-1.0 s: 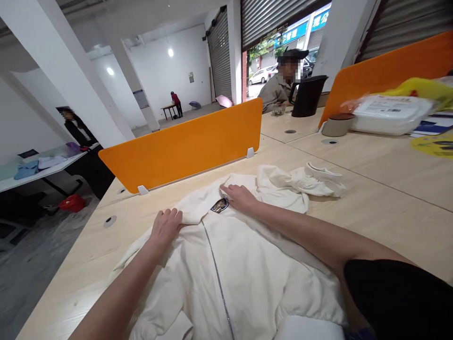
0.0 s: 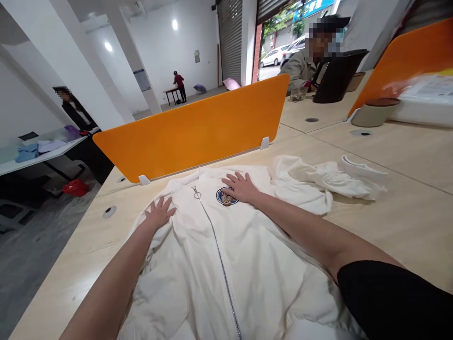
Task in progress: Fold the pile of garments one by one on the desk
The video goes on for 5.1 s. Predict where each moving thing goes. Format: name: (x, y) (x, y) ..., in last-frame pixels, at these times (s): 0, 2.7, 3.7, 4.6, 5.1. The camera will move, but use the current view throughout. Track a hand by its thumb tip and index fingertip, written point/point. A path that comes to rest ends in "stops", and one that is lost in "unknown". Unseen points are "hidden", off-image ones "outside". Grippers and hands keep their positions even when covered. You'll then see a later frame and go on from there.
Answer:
cream zip-up jacket: (218, 247) (216, 247) (224, 263) (228, 265) (224, 256)
left hand: (174, 208)/(171, 199) (194, 259)/(194, 238) (197, 260)/(197, 241) (223, 249)/(219, 225) (81, 284)/(77, 301)
right hand: (224, 191)/(223, 181) (349, 194)/(367, 171) (234, 247)/(226, 248) (226, 212)/(220, 199) (214, 229)/(207, 213)

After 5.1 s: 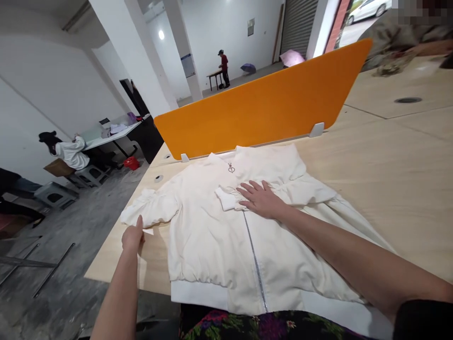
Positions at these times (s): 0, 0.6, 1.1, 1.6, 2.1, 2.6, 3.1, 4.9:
cream zip-up jacket: (246, 225) (249, 225) (248, 222) (248, 222) (248, 223) (249, 232) (246, 232) (234, 230)
left hand: (145, 216)/(142, 226) (218, 177)/(220, 181) (211, 193)/(208, 182) (207, 190)/(199, 182) (207, 187)/(200, 179) (207, 259)/(209, 240) (187, 264)/(189, 245) (152, 193)/(153, 191)
right hand: (240, 202)/(236, 190) (242, 196)/(238, 188) (238, 169)/(238, 160) (239, 175)/(237, 168) (243, 193)/(243, 180) (249, 215)/(245, 197) (239, 238)/(233, 216) (332, 149)/(332, 160)

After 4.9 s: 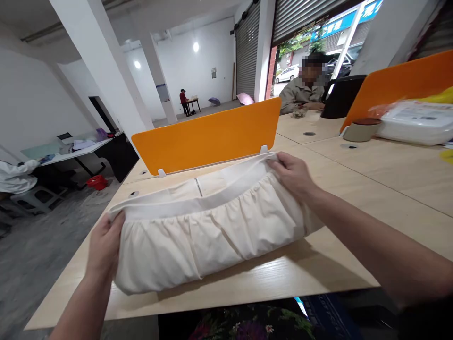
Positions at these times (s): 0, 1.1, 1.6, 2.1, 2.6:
cream zip-up jacket: (209, 230) (217, 223) (220, 226) (226, 222) (221, 222)
left hand: (132, 205)/(132, 204) (213, 221)/(207, 207) (212, 221)/(207, 207) (179, 228)/(174, 216) (192, 212)/(186, 203)
right hand: (267, 163)/(269, 170) (224, 190)/(223, 182) (217, 221)/(214, 209) (242, 207)/(240, 197) (206, 203)/(204, 196)

